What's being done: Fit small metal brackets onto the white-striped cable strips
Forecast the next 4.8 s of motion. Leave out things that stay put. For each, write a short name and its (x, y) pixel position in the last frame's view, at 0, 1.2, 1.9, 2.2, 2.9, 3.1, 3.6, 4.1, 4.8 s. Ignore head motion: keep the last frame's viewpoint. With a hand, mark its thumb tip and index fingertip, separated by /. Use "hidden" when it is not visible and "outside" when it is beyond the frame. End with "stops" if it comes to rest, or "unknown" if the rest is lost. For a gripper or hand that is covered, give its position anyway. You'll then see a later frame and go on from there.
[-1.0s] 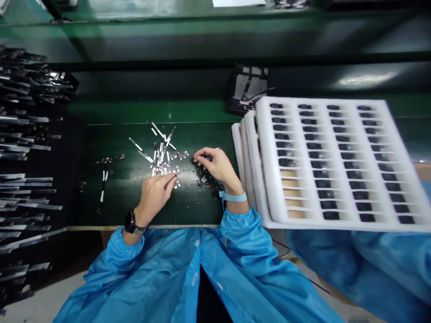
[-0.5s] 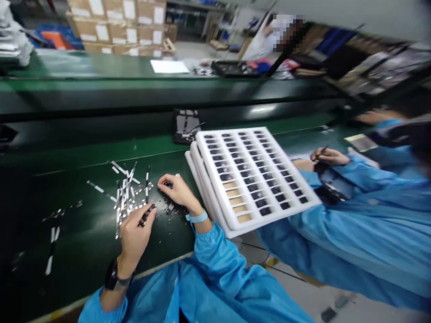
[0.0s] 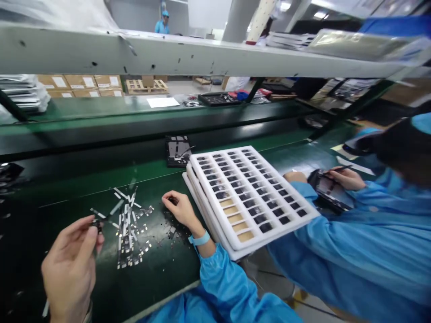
white-striped black cable strip: hidden (147, 259) (144, 263) (144, 265) (144, 265) (145, 266) (145, 267) (144, 265) (122, 215)
right hand: (163, 199)/(163, 201) (148, 228)/(152, 231) (150, 235)/(154, 237) (151, 238)/(153, 239) (152, 238)/(154, 240) (151, 237)/(154, 238) (150, 237)/(153, 237) (148, 236)/(150, 235) (148, 235)/(148, 240)

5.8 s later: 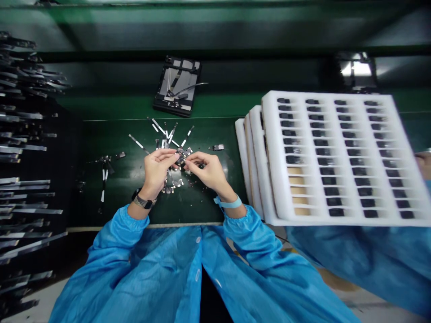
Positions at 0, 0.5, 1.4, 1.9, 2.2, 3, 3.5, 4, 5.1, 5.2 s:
white-striped black cable strip: (185, 142) (185, 142) (148, 164) (108, 188) (108, 206) (110, 191) stops
white-striped black cable strip: hidden hidden hidden hidden hidden (157, 158) (165, 139) (184, 143) (179, 191) (179, 194)
left hand: (182, 155)/(176, 153) (182, 155)/(176, 154) (142, 166)/(143, 163) (104, 171)/(109, 174) (118, 166)/(124, 166) (158, 163)/(152, 163) (168, 152)/(160, 151) (168, 147)/(161, 144) (188, 165)/(184, 164) (189, 167)/(183, 167)
right hand: (183, 162)/(184, 164) (183, 161)/(186, 164) (205, 150)/(204, 146) (212, 152)/(215, 146) (215, 153)/(217, 148) (210, 146)/(208, 146) (192, 158)/(191, 159) (197, 156)/(196, 158) (184, 175)/(186, 177) (183, 175)/(186, 177)

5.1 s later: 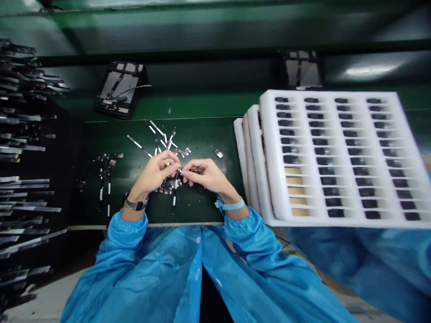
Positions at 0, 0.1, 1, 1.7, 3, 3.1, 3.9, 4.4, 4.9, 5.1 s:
white-striped black cable strip: (175, 190) (174, 193) (169, 195) (143, 125) (170, 139) (169, 140) (184, 144) stops
left hand: (184, 165)/(180, 164) (185, 167)/(179, 167) (189, 173)/(180, 172) (130, 137)/(127, 140) (168, 152)/(165, 146) (169, 152)/(167, 147) (182, 158)/(177, 155) stops
right hand: (179, 175)/(182, 177) (179, 174)/(182, 177) (178, 177)/(182, 179) (183, 180)/(186, 178) (184, 171)/(184, 170) (184, 170)/(184, 170) (182, 165)/(184, 169) stops

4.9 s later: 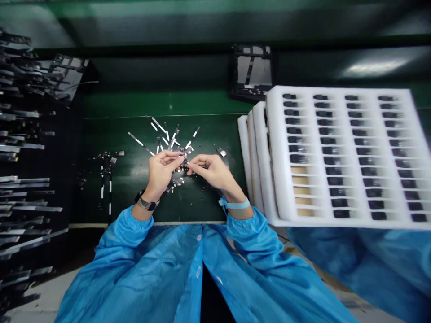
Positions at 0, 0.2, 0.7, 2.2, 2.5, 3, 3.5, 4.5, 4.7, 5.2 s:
white-striped black cable strip: (189, 143) (190, 143) (190, 145) (219, 135) (211, 11) (245, 68) (221, 80) stops
white-striped black cable strip: hidden hidden hidden hidden hidden hidden hidden (153, 170) (148, 171) (169, 136)
left hand: (186, 158)/(181, 155) (187, 158)/(182, 155) (187, 159)/(181, 157) (182, 139)/(178, 135) (218, 63)/(221, 59) (210, 93)/(209, 95) (138, 159)/(137, 149) (154, 188)/(148, 186) (144, 177)/(143, 174) (171, 140)/(164, 135)
right hand: (186, 165)/(187, 169) (185, 165)/(188, 169) (186, 165)/(188, 169) (198, 150)/(194, 152) (214, 144)/(211, 141) (214, 151)/(214, 147) (208, 147)/(211, 149) (194, 155)/(196, 158) (194, 155)/(195, 159) (189, 160)/(191, 163)

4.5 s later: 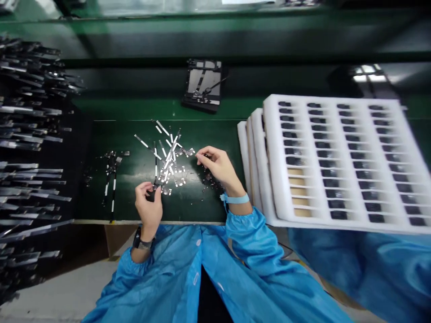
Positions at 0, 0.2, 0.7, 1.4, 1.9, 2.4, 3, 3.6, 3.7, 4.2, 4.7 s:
white-striped black cable strip: (156, 170) (152, 169) (172, 136) (200, 155) (200, 183) (187, 186) (182, 191) (182, 190) (182, 190) (182, 190) (171, 155)
left hand: (156, 187)/(150, 184) (148, 174)/(147, 172) (174, 139)/(168, 135) (183, 154)/(181, 154) (183, 164)/(181, 158) (190, 168)/(190, 165) (190, 171)/(191, 170) (189, 170)/(190, 170) (190, 170)/(189, 170) (192, 171)/(189, 170) (157, 135)/(157, 134)
right hand: (196, 155)/(197, 158) (195, 154)/(197, 159) (191, 159)/(192, 163) (196, 156)/(198, 159) (197, 160)/(197, 163) (191, 172)/(193, 174) (190, 175)/(192, 177) (188, 174)/(191, 175) (188, 174)/(191, 175) (187, 174)/(190, 175) (194, 180)/(196, 180)

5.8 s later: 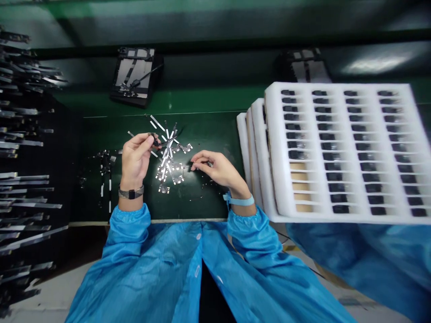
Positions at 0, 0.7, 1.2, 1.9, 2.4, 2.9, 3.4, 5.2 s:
white-striped black cable strip: (162, 146) (177, 182) (181, 187) (183, 140) (184, 146) (186, 147) (189, 147) (249, 81)
left hand: (155, 135)/(152, 137) (180, 160)/(180, 156) (185, 162)/(186, 159) (186, 159)/(194, 163) (186, 165)/(190, 166) (188, 167)/(191, 170) (189, 170)/(193, 172) (257, 67)/(246, 77)
right hand: (192, 164)/(192, 163) (193, 160)/(194, 161) (189, 165)/(189, 166) (194, 164)/(195, 167) (190, 162)/(193, 166) (191, 165)/(194, 167) (194, 167)/(193, 169) (211, 142)/(208, 144)

